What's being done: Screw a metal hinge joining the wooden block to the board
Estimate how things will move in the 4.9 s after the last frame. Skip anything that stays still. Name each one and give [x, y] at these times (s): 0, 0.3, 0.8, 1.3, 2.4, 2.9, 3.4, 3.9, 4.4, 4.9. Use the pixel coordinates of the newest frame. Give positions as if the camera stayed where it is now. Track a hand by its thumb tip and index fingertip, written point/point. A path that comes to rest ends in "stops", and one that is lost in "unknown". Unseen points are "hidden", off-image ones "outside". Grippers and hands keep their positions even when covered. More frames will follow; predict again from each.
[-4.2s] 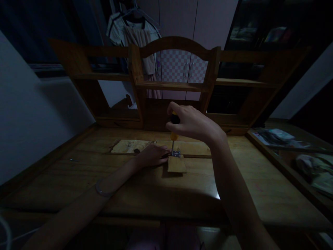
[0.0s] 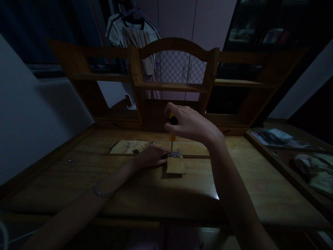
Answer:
yellow and black screwdriver: [172, 133] [172, 133] [173, 131] [174, 127] [199, 118] [202, 119] [205, 119] [202, 120] [200, 120] [193, 124]
small silver screw: [71, 161] [71, 161] [71, 161] [71, 161] [71, 161] [74, 160] [77, 160] [151, 135] [182, 151] [179, 155]
left hand: [167, 159]/[170, 154] [167, 159]/[169, 154] [167, 159]/[169, 154] [166, 158]/[171, 152] [81, 154]/[70, 155] unknown
right hand: [168, 124]/[168, 117] [171, 120]/[168, 116] [167, 120]/[169, 114] [171, 112]/[171, 106] [202, 94]/[204, 89] [204, 95]/[206, 91] [207, 95]/[209, 92] [203, 97]/[204, 93] [200, 99]/[202, 96] [190, 104]/[193, 100]

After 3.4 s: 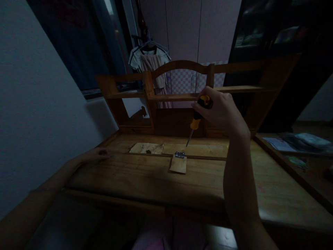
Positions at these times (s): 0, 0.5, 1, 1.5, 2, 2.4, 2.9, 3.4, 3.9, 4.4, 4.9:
yellow and black screwdriver: [196, 122] [194, 123] [194, 123] [189, 127] [187, 128] [187, 128] [186, 132] [185, 133] [185, 135] [185, 135] [183, 139]
small silver screw: [108, 155] [159, 136] [185, 150] [182, 154] [183, 153] [183, 154] [184, 156] hidden hidden hidden hidden
left hand: [114, 154]/[107, 155] [158, 139]/[157, 138] [184, 152]/[185, 151] [183, 155]/[185, 154] [183, 155]/[185, 154] [183, 156]/[186, 155] [185, 158]/[184, 157] stops
right hand: [195, 105]/[197, 102] [193, 106]/[195, 103] [192, 108]/[194, 105] [186, 111]/[188, 108] [184, 113]/[186, 109] [184, 113]/[186, 110] [183, 119]/[185, 116] [181, 121]/[183, 119] [183, 125]/[184, 123] [182, 127]/[184, 124] [178, 129]/[184, 129]

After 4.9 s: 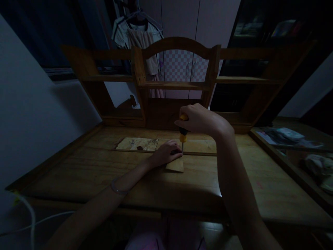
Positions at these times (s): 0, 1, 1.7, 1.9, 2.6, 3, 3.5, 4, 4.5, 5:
right hand: [177, 123]/[183, 123] [184, 114]/[189, 115] [185, 115]/[191, 115] [185, 115]/[191, 115] [184, 114]/[192, 115] [178, 119]/[184, 117] [181, 118]/[183, 120] [184, 122]/[181, 121] stops

